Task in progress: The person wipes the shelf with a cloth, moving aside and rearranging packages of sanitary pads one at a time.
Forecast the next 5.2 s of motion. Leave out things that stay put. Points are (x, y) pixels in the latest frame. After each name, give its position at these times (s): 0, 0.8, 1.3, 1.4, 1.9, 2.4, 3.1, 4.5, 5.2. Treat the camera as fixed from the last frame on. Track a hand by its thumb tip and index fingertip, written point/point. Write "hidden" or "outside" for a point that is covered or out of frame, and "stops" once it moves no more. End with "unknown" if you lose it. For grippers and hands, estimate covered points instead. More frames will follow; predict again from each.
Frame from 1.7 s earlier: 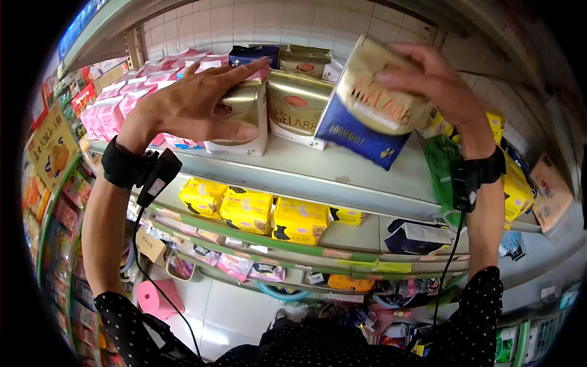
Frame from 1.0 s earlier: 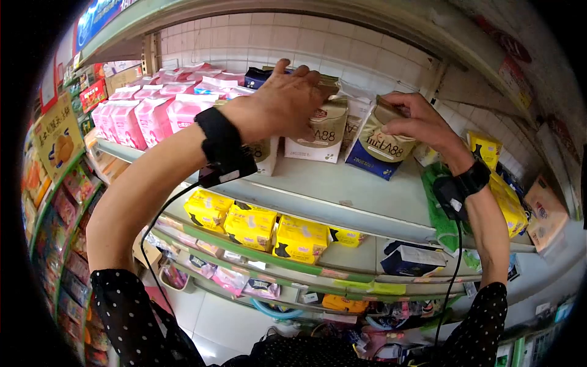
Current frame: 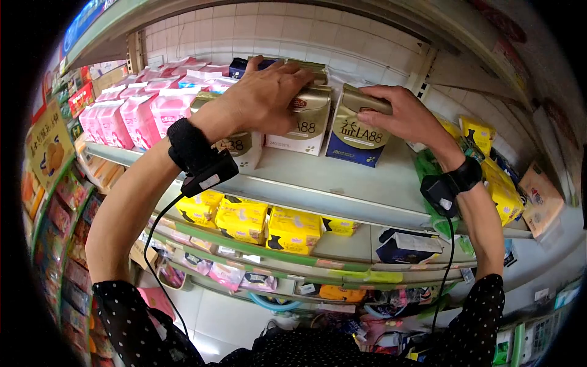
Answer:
gold and blue sanitary pad pack: (240, 68) (262, 71) (252, 50) (252, 47) (296, 36) (363, 81) (380, 149) (357, 156) (356, 151)
gold and white sanitary pad pack: (302, 120) (310, 110) stops
left hand: (293, 113)/(310, 74) (246, 77)/(259, 63) (237, 37)/(247, 26) (237, 34)/(244, 21) (257, 26)/outside (314, 46)/(306, 34) (316, 179)/(327, 143) (250, 71)/(255, 58) (261, 79)/(273, 56)
right hand: (360, 120)/(360, 99) (376, 138)/(377, 93) (382, 137)/(383, 99) (380, 137)/(381, 100) (378, 137)/(381, 96) (409, 137)/(418, 67) (394, 144)/(398, 109) (377, 181)/(407, 122) (374, 153)/(378, 126)

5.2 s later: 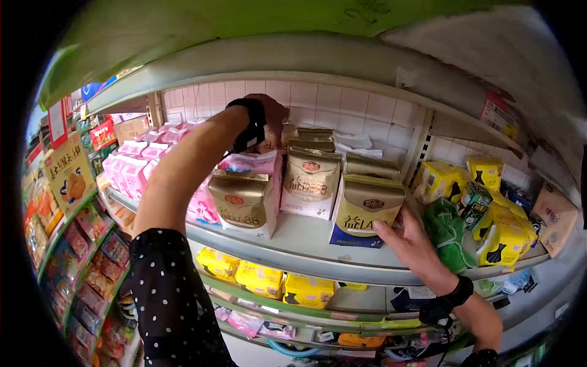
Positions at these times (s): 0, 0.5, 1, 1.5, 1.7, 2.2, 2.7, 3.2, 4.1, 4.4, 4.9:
gold and blue sanitary pad pack: (274, 138) (274, 106) (277, 136) (352, 201) (362, 216) (366, 228) (358, 242) (365, 237) (369, 231) stops
gold and white sanitary pad pack: (242, 204) (242, 204) (242, 204) (242, 204) (242, 204) (242, 204) (242, 204) (242, 204) (242, 204) (252, 208) (254, 202)
left hand: (272, 151)/(283, 125) (271, 117)/(287, 89) (248, 144)/(258, 110) (344, 227)/(328, 201) (354, 236)/(340, 212) (345, 249)/(324, 233) (366, 212)/(372, 177) (397, 225)/(419, 198) (276, 243)/(278, 165) (245, 226)/(263, 176) (251, 215)/(264, 175)
right hand: (376, 223)/(381, 193) (376, 224)/(379, 200) (375, 222)/(379, 195) (375, 224)/(384, 193) (396, 230)/(411, 193) (404, 229)/(404, 203) (401, 241)/(398, 223) (381, 254)/(392, 227) (369, 267)/(378, 218) (370, 265)/(381, 212) (368, 263)/(375, 222)

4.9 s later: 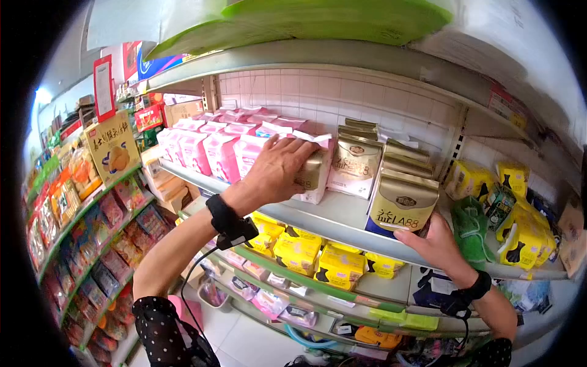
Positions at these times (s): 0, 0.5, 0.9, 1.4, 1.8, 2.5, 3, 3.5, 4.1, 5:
gold and white sanitary pad pack: (306, 172) (293, 105) (291, 92) (298, 97) (302, 105) (312, 123) (300, 119) stops
pink sanitary pad pack: (321, 150) (321, 150) (321, 150) (321, 150) (321, 150) (321, 150) (321, 150) (307, 152) (277, 90) (261, 102)
left hand: (302, 185)/(317, 150) (290, 114)/(287, 83) (290, 101)/(293, 84) (296, 94)/(299, 74) (307, 100)/(307, 89) (307, 125)/(312, 113) (294, 107)/(295, 108) (310, 155)/(338, 133) (267, 98)/(273, 71) (254, 105)/(266, 88)

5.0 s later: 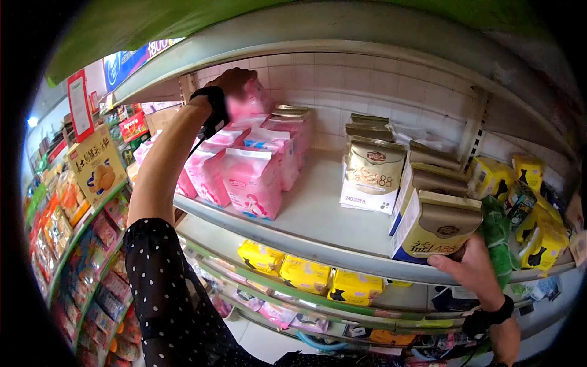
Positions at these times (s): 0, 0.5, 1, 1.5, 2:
pink sanitary pad pack: (248, 101) (262, 108) (251, 111) stops
left hand: (239, 106)/(252, 84) (254, 114)/(271, 103) (252, 101)/(266, 84) (274, 193)/(271, 152) (313, 213)/(311, 157)

